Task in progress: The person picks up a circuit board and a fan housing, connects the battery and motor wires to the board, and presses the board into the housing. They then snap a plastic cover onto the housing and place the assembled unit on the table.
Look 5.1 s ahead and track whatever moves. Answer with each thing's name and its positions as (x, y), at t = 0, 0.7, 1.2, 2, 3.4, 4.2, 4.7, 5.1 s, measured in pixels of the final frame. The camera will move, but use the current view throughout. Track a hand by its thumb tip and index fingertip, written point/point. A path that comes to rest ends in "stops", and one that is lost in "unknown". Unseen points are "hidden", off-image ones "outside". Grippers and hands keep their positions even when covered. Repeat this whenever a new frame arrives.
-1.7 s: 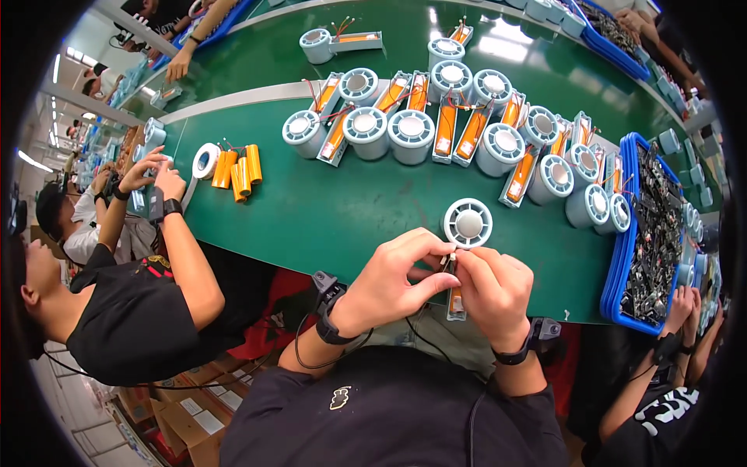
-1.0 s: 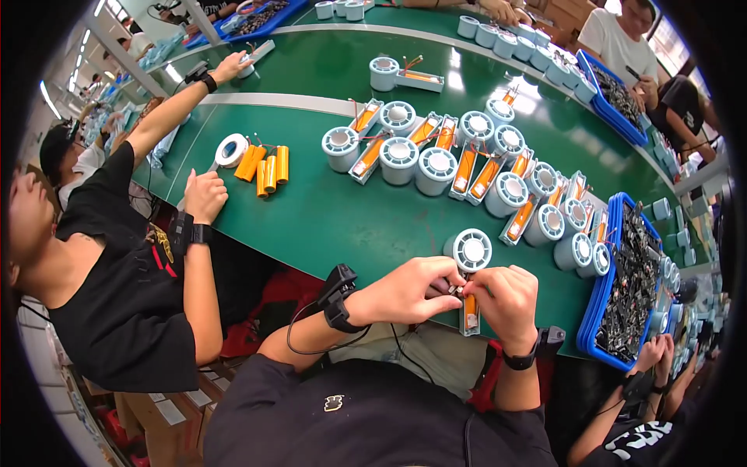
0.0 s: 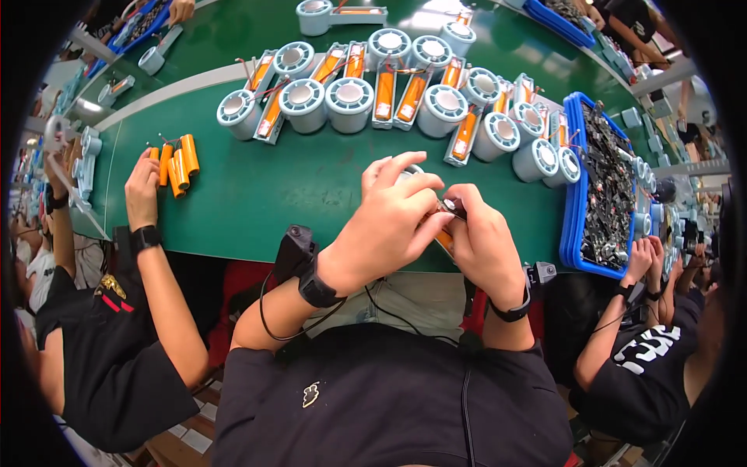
light blue fan housing with orange battery: (425, 210) (418, 204) (417, 208) (418, 203) (429, 186) (359, 20) stops
black circuit board: (453, 209) (449, 218) (445, 212) (451, 208) (460, 203) (393, 7) stops
light blue fan housing with orange battery: (113, 90) (113, 90) (113, 90) (113, 90) (113, 90) (244, 21) outside (420, 199)
left hand: (432, 217)/(429, 213) (411, 229)/(414, 215) (409, 230)/(424, 214) (415, 230)/(421, 213) (398, 204)/(403, 199) (249, 9)/outside (253, 5)/outside (385, 188)/(427, 188)
right hand: (453, 215)/(451, 198) (452, 226)/(443, 206) (451, 221)/(445, 206) (459, 224)/(451, 196) (475, 224)/(478, 190) (456, 230)/(462, 208) (584, 219)/(587, 207) (586, 164)/(586, 150)

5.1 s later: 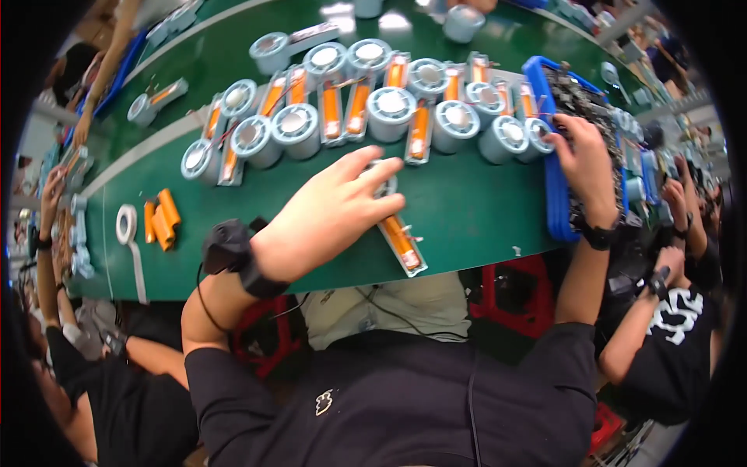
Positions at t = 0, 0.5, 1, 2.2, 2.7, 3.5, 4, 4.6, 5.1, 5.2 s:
black circuit board: hidden (475, 238) (346, 241) (366, 234) (376, 251) (365, 257) (372, 245) stops
left hand: (353, 203)/(394, 195) (357, 262)/(361, 203) (354, 247)/(356, 207) (371, 246)/(373, 214) (381, 259)/(391, 234) (380, 265)/(381, 231) (373, 258)/(375, 223) (377, 255)/(376, 223) (372, 248)/(378, 236) (360, 250)/(367, 236)
right hand: (562, 132)/(559, 117) (476, 265)/(474, 254) (398, 242)/(400, 227) (388, 228)/(383, 221) (394, 231)/(410, 226) (394, 230)/(399, 226) (391, 241)/(382, 235) (394, 241)/(388, 238) (388, 253)/(386, 243) (390, 256)/(386, 243)

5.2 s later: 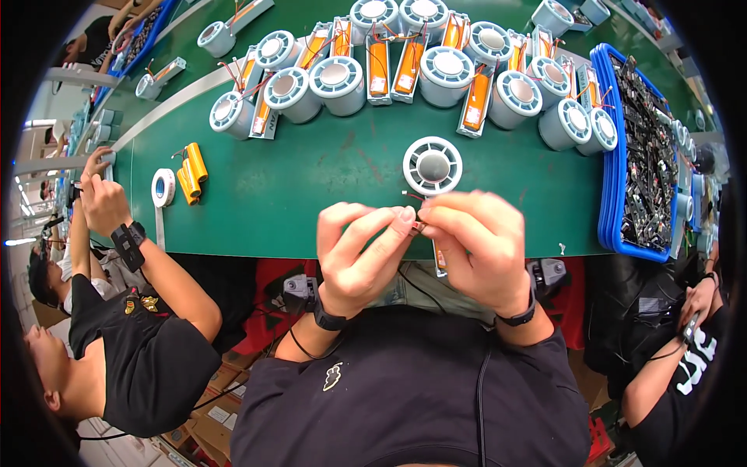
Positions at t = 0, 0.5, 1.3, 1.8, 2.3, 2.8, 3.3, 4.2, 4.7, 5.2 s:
light blue fan housing with orange battery: (434, 186) (434, 186) (434, 186) (434, 186) (434, 186) (450, 210) (451, 192) (441, 187) (449, 188) outside
black circuit board: (416, 224) (373, 204) (394, 174) (383, 177) (430, 226) (484, 214) (475, 209) (470, 219) (471, 226) (417, 130)
left hand: (399, 223)/(409, 210) (396, 233)/(401, 214) (410, 223)/(425, 200) (406, 217)/(417, 196) (444, 238)/(445, 189) (449, 208)/(460, 199) (441, 201)/(445, 191) (436, 214)/(433, 206) (435, 206)/(429, 203) (235, 11)/(236, 10)
right hand: (431, 235)/(429, 221) (442, 229)/(427, 213) (430, 215)/(425, 196) (430, 225)/(422, 191) (446, 249)/(447, 234) (483, 221)/(486, 208) (470, 215)/(472, 193) (469, 227)/(473, 195) (485, 215)/(479, 187) (495, 209)/(488, 189)

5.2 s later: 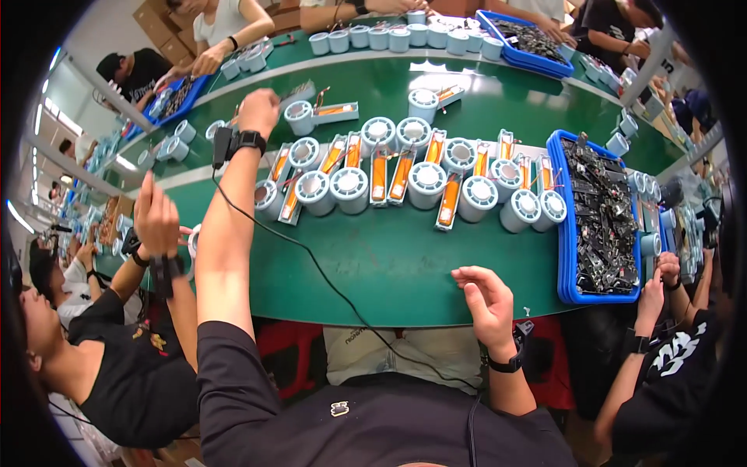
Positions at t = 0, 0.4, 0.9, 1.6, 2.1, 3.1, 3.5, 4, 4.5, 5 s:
light blue fan housing with orange battery: (292, 97) (298, 103) (311, 117) (311, 117) (311, 117) (311, 117) (311, 117) (311, 117) (311, 117) hidden
black circuit board: (405, 223) (369, 165) (329, 103) (329, 103) hidden hidden hidden hidden hidden hidden
light blue fan housing with orange battery: (313, 116) (329, 108) (420, 267) (410, 258) stops
black circuit board: hidden hidden hidden (414, 297) (396, 264) (396, 272) (395, 273) (398, 278) (397, 282) (383, 277)
left hand: (274, 104)/(275, 103) (309, 110)/(322, 99) (402, 263)/(428, 265) (399, 304)/(417, 270) (392, 270)/(404, 241) (394, 277)/(406, 252) (395, 285)/(403, 257) (402, 287)/(412, 265) (399, 291)/(412, 279) (388, 281)/(399, 260)
right hand: (467, 284)/(461, 269) (465, 291)/(457, 280) (585, 212)/(582, 203) (418, 314)/(421, 297) (410, 289)/(412, 281) (412, 273)/(408, 265) (408, 269)/(407, 261) (414, 271)/(422, 271) (409, 278)/(424, 272) (431, 299)/(420, 284)

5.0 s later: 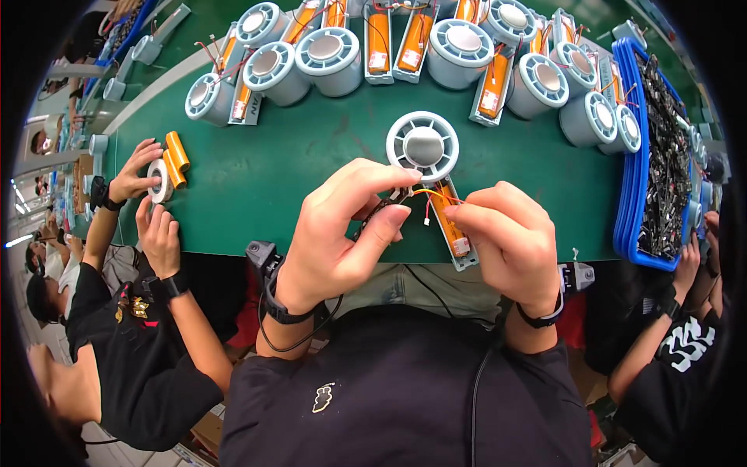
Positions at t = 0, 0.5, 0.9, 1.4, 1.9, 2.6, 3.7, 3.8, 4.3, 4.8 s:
black circuit board: (388, 203) (404, 216) (403, 216) (412, 225) (424, 221) hidden (382, 220) (387, 218) (414, 205) (407, 214)
left hand: (395, 209)/(411, 174) (404, 230)/(410, 187) (406, 226)/(413, 188) (412, 231)/(420, 196) (424, 229)/(430, 196) (426, 221)/(430, 198) (372, 218)/(388, 181) unknown
right hand: (458, 230)/(444, 211) (450, 196)/(445, 171) (440, 201)/(437, 186) (434, 212)/(427, 198) (446, 207)/(437, 196) (429, 222)/(435, 205) (444, 210)/(439, 201) (439, 197)/(434, 190) (435, 198)/(434, 190) (440, 207)/(445, 213)

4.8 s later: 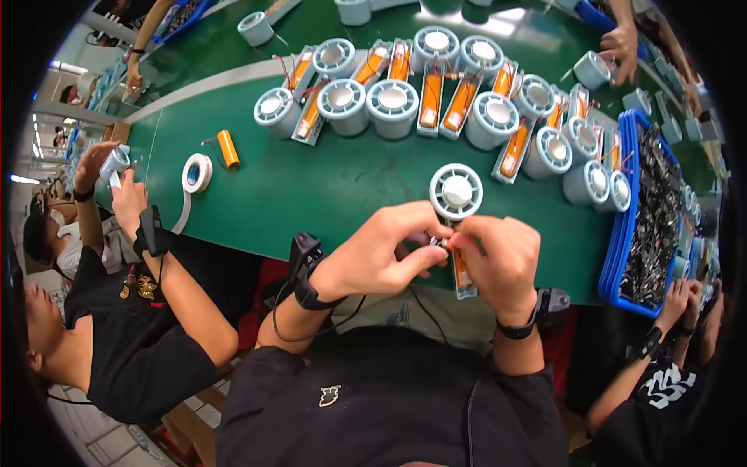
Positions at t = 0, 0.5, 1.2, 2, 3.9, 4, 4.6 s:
black circuit board: (430, 243) (477, 259) (491, 225) (487, 229) (479, 234) stops
left hand: (437, 258)/(453, 237) (450, 260)/(463, 241) (470, 228)/(475, 222) (454, 224)/(462, 215) (444, 210)/(446, 207) (444, 210)/(445, 207) (433, 216)/(444, 210)
right hand: (457, 242)/(461, 246) (457, 270)/(472, 261) (491, 236)/(490, 220) (488, 240)/(488, 215) (472, 237)/(475, 224) (472, 237)/(475, 224) (473, 238)/(483, 219)

